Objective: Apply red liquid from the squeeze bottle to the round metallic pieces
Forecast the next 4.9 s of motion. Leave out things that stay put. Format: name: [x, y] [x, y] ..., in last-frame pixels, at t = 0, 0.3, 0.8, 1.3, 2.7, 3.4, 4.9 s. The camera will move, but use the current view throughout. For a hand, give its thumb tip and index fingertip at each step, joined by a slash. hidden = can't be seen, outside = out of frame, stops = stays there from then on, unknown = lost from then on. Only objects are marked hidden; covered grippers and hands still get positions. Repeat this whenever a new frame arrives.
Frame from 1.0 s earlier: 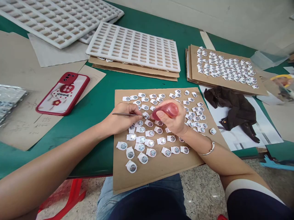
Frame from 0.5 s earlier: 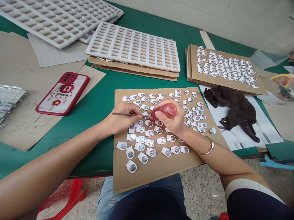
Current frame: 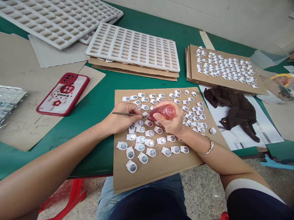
red squeeze bottle: [164, 112] [162, 114] [189, 93] [192, 92] [224, 81] [256, 78] [232, 83]
metal tweezers: [126, 114] [127, 114] [116, 109] [109, 93] [146, 105] hidden [135, 87]
left hand: [143, 117]/[141, 119] [144, 117]/[141, 119] [137, 106]/[135, 105] [125, 93]/[123, 92] [144, 106]/[143, 109] [147, 114]/[147, 113] [150, 101]/[146, 98]
right hand: [153, 116]/[157, 109] [151, 119]/[156, 110] [205, 83]/[187, 86] [211, 79]/[188, 86] [247, 66]/[219, 75] [291, 61]/[259, 68] [257, 68]/[231, 78]

